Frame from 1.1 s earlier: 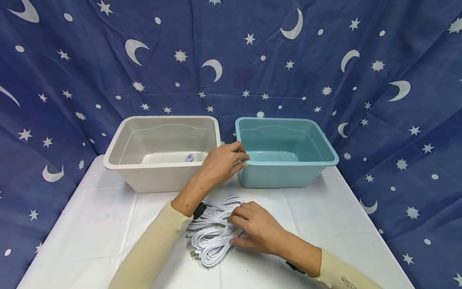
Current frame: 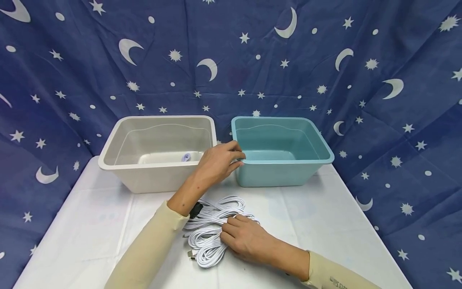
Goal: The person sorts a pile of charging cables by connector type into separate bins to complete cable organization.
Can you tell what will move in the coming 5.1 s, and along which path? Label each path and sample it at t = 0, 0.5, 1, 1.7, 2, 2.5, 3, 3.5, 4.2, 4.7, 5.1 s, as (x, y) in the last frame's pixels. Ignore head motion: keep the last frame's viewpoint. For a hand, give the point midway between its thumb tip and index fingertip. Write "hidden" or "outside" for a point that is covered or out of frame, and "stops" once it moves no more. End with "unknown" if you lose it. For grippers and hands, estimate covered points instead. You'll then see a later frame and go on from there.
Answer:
coiled white charging cable: (227, 238) (227, 236) (230, 232) (242, 222) (246, 216) (257, 201) (271, 174) (277, 159) (280, 145) (263, 158) hidden
right hand: (226, 238) (228, 237) (233, 232) (244, 221) (249, 215) (259, 200) (272, 175) (280, 160) (283, 147) (284, 146) (281, 152)

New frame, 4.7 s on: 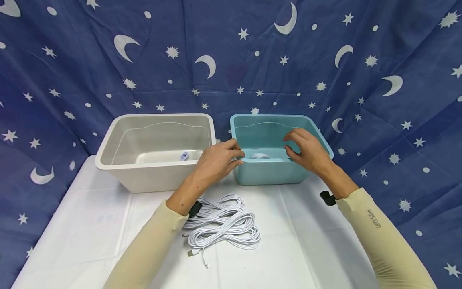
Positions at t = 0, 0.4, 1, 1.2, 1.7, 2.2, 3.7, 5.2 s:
right hand: (284, 145) (280, 150) (273, 161) (270, 167) (260, 182) (246, 199) (222, 234) (222, 230)

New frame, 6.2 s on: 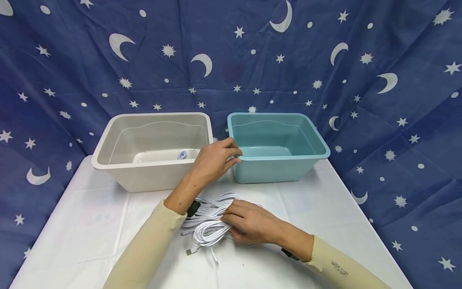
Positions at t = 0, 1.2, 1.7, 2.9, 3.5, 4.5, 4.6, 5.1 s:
coiled white charging cable: (226, 222) (253, 197) (265, 177) (272, 141) (264, 151) hidden hidden hidden
right hand: (227, 223) (255, 197) (266, 176) (274, 142) (272, 142) (266, 156) (267, 157) (264, 167)

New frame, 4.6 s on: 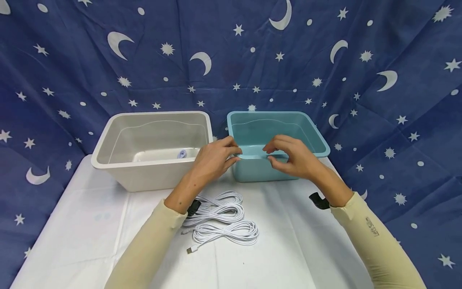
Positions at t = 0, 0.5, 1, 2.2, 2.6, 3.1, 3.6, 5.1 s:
coiled white charging cable: (216, 212) (216, 212) (216, 212) (216, 212) (216, 212) (215, 212) (215, 212) (225, 210)
right hand: (267, 156) (264, 166) (256, 177) (229, 206) (219, 213) (210, 217) (207, 215) (224, 210)

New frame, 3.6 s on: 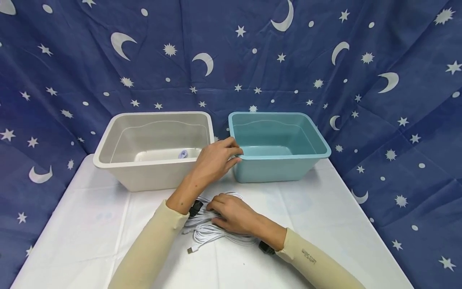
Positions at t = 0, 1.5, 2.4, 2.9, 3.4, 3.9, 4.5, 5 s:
coiled white charging cable: (216, 212) (226, 210) (240, 206) (247, 198) (260, 184) (274, 162) (278, 146) (276, 146)
right hand: (208, 215) (225, 210) (241, 205) (249, 197) (262, 184) (278, 160) (281, 147) (279, 146)

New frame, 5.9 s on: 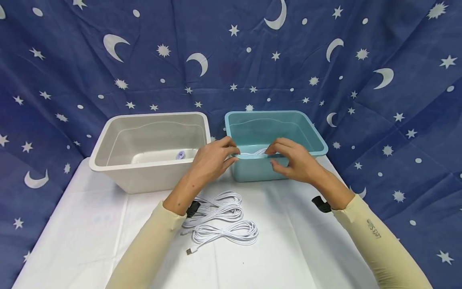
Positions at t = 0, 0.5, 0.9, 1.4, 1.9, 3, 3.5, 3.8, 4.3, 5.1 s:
coiled white charging cable: (224, 233) (224, 233) (224, 233) (224, 233) (224, 233) (223, 234) (224, 235) (225, 233) (232, 225) (244, 212)
right hand: (269, 159) (265, 171) (255, 184) (244, 199) (232, 217) (219, 235) (220, 234) (222, 233) (229, 226) (243, 212)

